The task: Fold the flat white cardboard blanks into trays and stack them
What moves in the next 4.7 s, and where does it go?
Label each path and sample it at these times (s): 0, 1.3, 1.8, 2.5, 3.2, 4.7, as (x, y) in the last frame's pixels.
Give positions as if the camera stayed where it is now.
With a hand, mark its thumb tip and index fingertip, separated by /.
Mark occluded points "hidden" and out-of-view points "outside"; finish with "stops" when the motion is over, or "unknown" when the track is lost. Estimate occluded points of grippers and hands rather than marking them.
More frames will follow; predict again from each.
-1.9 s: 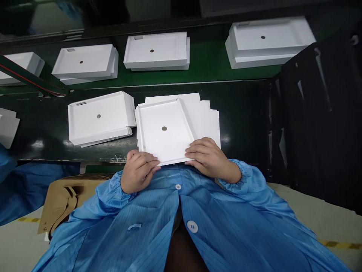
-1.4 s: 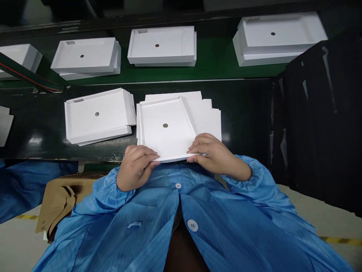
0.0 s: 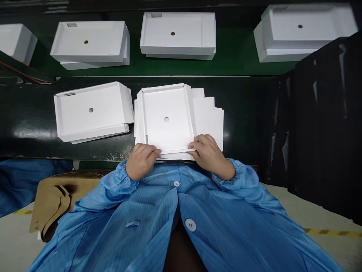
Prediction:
white cardboard tray with round hole: (167, 119) (165, 120) (164, 121) (157, 122) (115, 134) (87, 115)
left hand: (157, 154)/(161, 152) (152, 157)/(161, 151) (151, 159)/(152, 151) (148, 162)/(154, 156) (74, 148)/(75, 135) (116, 120)/(108, 108)
right hand: (190, 150)/(189, 149) (191, 149)/(191, 150) (189, 152)/(189, 151) (181, 155)/(182, 154) (180, 163)/(175, 163) (194, 137)/(193, 133)

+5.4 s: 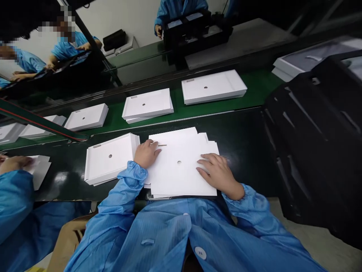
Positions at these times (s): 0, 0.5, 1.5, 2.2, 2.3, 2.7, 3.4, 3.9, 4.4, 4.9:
white cardboard blank with round hole: (179, 162) (178, 162) (182, 170) (183, 175) stops
left hand: (160, 150)/(158, 143) (160, 143)/(161, 139) (168, 159)/(166, 157) (179, 166)/(178, 151) (179, 167)/(177, 151) (176, 168)/(175, 154) (179, 166)/(177, 155) (175, 158)/(178, 157) (176, 159)/(178, 159) (176, 156)/(177, 159)
right hand: (199, 168)/(199, 163) (193, 151)/(191, 146) (191, 155)/(191, 152) (182, 168)/(182, 150) (182, 168)/(182, 150) (192, 167)/(191, 154) (189, 163)/(190, 153) (192, 158)/(191, 157) (192, 159)/(190, 158) (193, 156)/(191, 157)

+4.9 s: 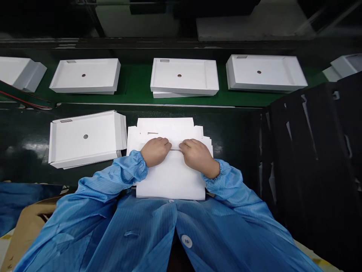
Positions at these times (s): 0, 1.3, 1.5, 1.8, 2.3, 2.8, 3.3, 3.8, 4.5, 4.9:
left hand: (165, 147)/(165, 150) (167, 144)/(168, 139) (165, 145)/(167, 142) (163, 144)/(165, 139) (151, 145)/(152, 139) (144, 147)/(147, 136) (143, 147)/(146, 138) (147, 148)/(153, 138) (175, 147)/(178, 139) (175, 147)/(178, 139)
right hand: (183, 149)/(180, 150) (178, 146)/(178, 141) (177, 145)/(177, 144) (177, 145)/(177, 140) (181, 145)/(178, 140) (189, 145)/(187, 141) (190, 143)/(189, 142) (194, 145)/(191, 139) stops

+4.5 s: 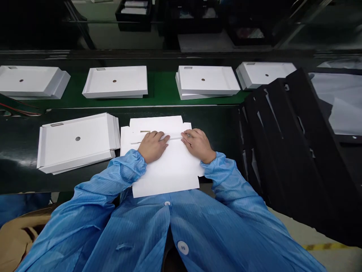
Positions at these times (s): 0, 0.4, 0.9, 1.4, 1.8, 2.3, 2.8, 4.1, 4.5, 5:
white cardboard blank with round hole: (165, 159) (166, 160) (166, 159) (165, 160) (165, 159) (164, 163) (163, 165) stops
left hand: (166, 144)/(169, 137) (166, 144)/(168, 137) (166, 144)/(170, 137) (166, 145)/(170, 138) (165, 146)/(169, 138) (146, 148)/(148, 141) (140, 149)/(140, 140) (137, 148)/(141, 142) (137, 147)/(141, 145) (136, 146)/(141, 145)
right hand: (182, 140)/(180, 135) (183, 139)/(180, 135) (183, 139)/(182, 131) (185, 138)/(182, 137) (185, 139)/(185, 139) (180, 141)/(178, 139) (146, 149)/(147, 140) (143, 150)/(147, 143) (144, 149)/(148, 145) (145, 147)/(146, 144)

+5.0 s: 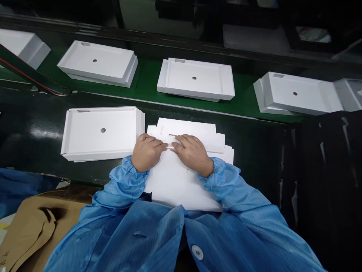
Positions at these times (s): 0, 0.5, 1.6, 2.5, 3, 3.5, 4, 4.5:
white cardboard blank with round hole: (188, 172) (188, 172) (188, 169) (187, 168) (187, 167) (188, 171) (188, 170) (198, 170)
left hand: (163, 146)/(167, 146) (164, 145)/(165, 146) (162, 143)/(163, 145) (161, 143)/(162, 144) (163, 141)/(163, 140) (166, 145)/(167, 144) (150, 175)/(144, 164) (153, 160)/(149, 141)
right hand: (172, 150)/(173, 145) (171, 148)/(176, 149) (214, 148)/(211, 149) (216, 148)/(212, 149) (213, 160)/(212, 150) (219, 159)/(216, 151) (218, 161)/(217, 149) (246, 168)/(242, 162)

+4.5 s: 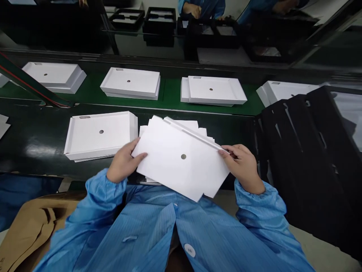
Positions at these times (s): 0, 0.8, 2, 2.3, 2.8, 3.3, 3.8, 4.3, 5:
left hand: (144, 152)/(141, 137) (170, 128)/(175, 122) (180, 144)/(177, 137) (179, 140)/(176, 139) (174, 136)/(176, 137) (175, 134)/(177, 127) (173, 133)/(174, 127) (173, 132)/(174, 129) (171, 132)/(171, 129)

